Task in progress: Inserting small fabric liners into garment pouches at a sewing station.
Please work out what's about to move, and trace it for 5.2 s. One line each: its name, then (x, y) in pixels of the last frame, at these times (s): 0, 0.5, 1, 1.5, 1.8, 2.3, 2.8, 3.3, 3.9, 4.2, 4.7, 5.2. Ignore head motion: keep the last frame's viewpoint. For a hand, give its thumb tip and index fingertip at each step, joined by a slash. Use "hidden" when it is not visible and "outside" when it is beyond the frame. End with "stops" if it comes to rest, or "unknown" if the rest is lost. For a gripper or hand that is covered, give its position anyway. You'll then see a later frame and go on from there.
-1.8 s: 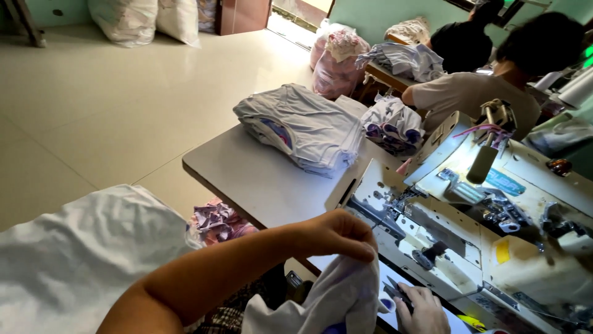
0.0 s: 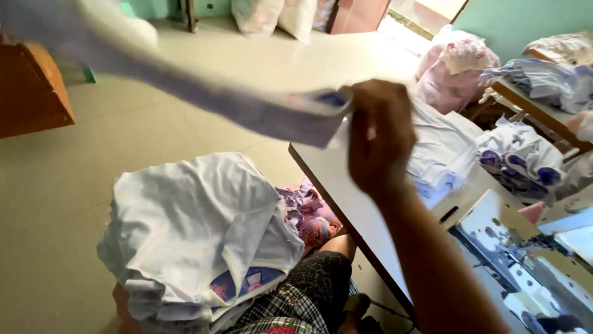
white garment with purple printed lining: (185, 79) (172, 211) (194, 209) (192, 182) (182, 175) (181, 188) (194, 198) (214, 197) (329, 187) stops
white garment with purple printed lining: (435, 148) (435, 148) (435, 148) (435, 148) (435, 148) (435, 148) (435, 148) (435, 148) (435, 148) (419, 134) (407, 199) (408, 215)
right hand: (360, 102)/(345, 98) (266, 235)/(266, 238) (272, 214)/(265, 208) (268, 247)/(261, 238) (283, 271)/(279, 254) (202, 312)/(180, 302) (279, 294)/(273, 275) (362, 286)/(358, 271) (438, 298)/(433, 296) (444, 294)/(437, 297) (436, 296)/(435, 285) (490, 314)/(485, 303)

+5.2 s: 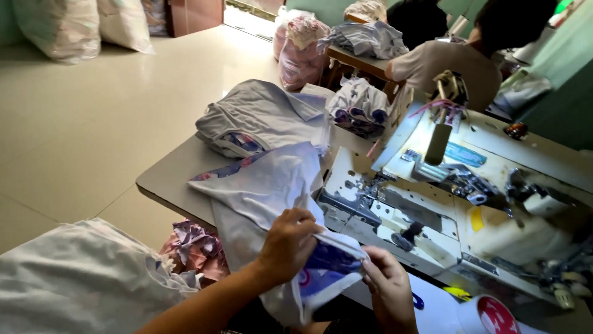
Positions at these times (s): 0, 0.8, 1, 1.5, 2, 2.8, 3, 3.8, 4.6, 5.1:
white garment with purple printed lining: (273, 209) (276, 215) (276, 208) (262, 166) (275, 194) (285, 182) (283, 183) (280, 183) (286, 187) (293, 192)
left hand: (315, 235)/(317, 235) (319, 229)/(319, 231) (301, 224)/(303, 226) (347, 154)/(356, 149) (361, 174)/(358, 176) (365, 169)/(363, 174) (367, 168)/(364, 173) (365, 166)/(377, 158) (337, 210)/(321, 198) (371, 227)/(367, 221)
right hand: (365, 261)/(360, 253) (361, 255)/(350, 253) (347, 252)/(336, 253) (342, 215)/(345, 195) (359, 218)/(359, 211) (374, 211)/(370, 205) (370, 209)/(368, 204) (366, 213)/(363, 206) (363, 219)/(362, 216) (361, 225)/(366, 216)

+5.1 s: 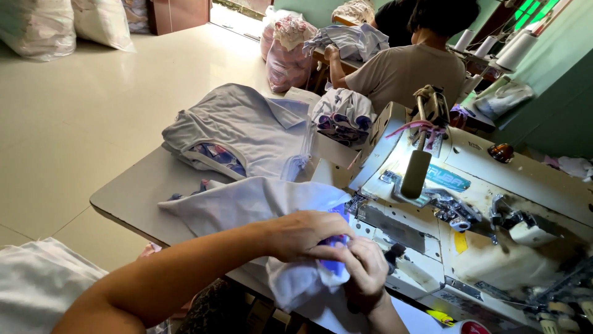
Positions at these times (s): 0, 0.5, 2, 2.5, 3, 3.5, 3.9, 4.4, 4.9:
white garment with purple printed lining: (264, 213) (265, 205) (264, 212) (265, 203) (263, 200) (271, 223) (277, 237) (276, 233) (273, 225)
left hand: (343, 264)/(341, 253) (325, 266)/(338, 244) (328, 256)/(347, 234) (317, 222)/(320, 223) (321, 212)/(328, 188) (318, 293)/(305, 287) (329, 218)/(326, 211) (326, 216)/(331, 209) (336, 205)/(341, 195)
right hand: (334, 257)/(340, 246) (334, 265)/(338, 257) (346, 257)/(345, 246) (344, 251)/(339, 242) (345, 231)/(342, 222) (327, 250)/(330, 242) (332, 258)/(339, 256) (343, 261)/(344, 257) (341, 250)/(343, 248)

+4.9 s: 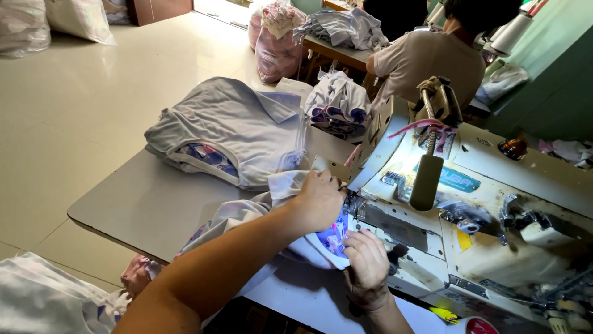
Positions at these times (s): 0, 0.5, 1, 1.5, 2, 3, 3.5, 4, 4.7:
white garment with purple printed lining: (269, 232) (270, 229) (271, 241) (270, 229) (278, 246) (274, 229) (277, 223) (277, 228) (278, 219)
left hand: (335, 206)/(340, 194) (337, 189)/(336, 177) (322, 217)/(316, 210) (342, 283)/(315, 283) (340, 242)/(333, 219) (329, 205)/(319, 191) (342, 305)/(337, 280) (317, 228)/(310, 236) (325, 201)/(326, 191)
right hand: (343, 259)/(344, 254) (343, 248)/(341, 242) (341, 250)/(340, 247) (332, 271)/(334, 259) (347, 275)/(345, 273) (340, 240)/(340, 231) (341, 271)/(340, 255) (340, 275)/(337, 263) (338, 238)/(339, 228)

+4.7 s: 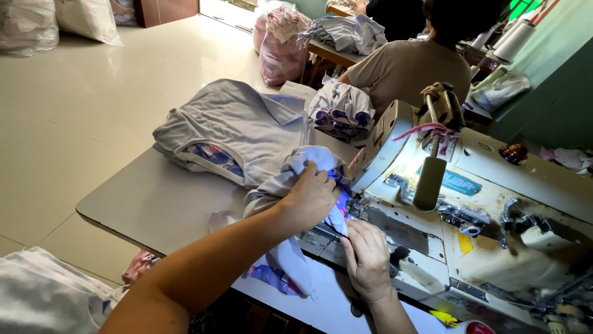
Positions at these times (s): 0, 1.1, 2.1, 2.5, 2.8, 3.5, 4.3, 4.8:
white garment with purple printed lining: (283, 218) (277, 216) (270, 220) (282, 237) (277, 230) (274, 234) (278, 234) (286, 235)
blue thread snips: hidden (379, 305) (344, 268) (349, 291) (351, 284) (356, 269) (345, 302) hidden
left hand: (329, 202)/(330, 192) (331, 234)/(324, 242) (323, 223)/(314, 230) (300, 227)/(286, 226) (337, 270)/(320, 265) (330, 228)/(327, 231) (318, 274)/(316, 262) (339, 295)/(354, 261)
right hand: (342, 238)/(342, 227) (387, 311)/(381, 300) (331, 268)/(335, 251) (329, 291)/(335, 262) (283, 272)/(294, 265) (349, 276)/(353, 249) (342, 303)/(341, 278) (333, 271)/(342, 250)

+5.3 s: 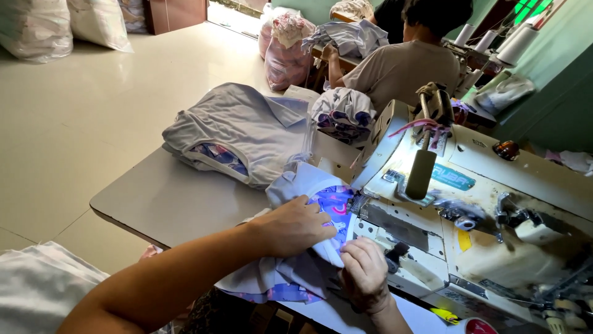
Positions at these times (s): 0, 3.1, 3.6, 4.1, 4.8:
white garment with purple printed lining: (292, 232) (279, 216) (281, 214) (272, 210) (264, 230)
blue thread snips: hidden (362, 309) (362, 309) (362, 309) (366, 267)
left hand: (319, 232)/(322, 235) (368, 225)/(378, 227) (341, 204)/(340, 196) (333, 187)/(340, 172) (333, 217)/(322, 218)

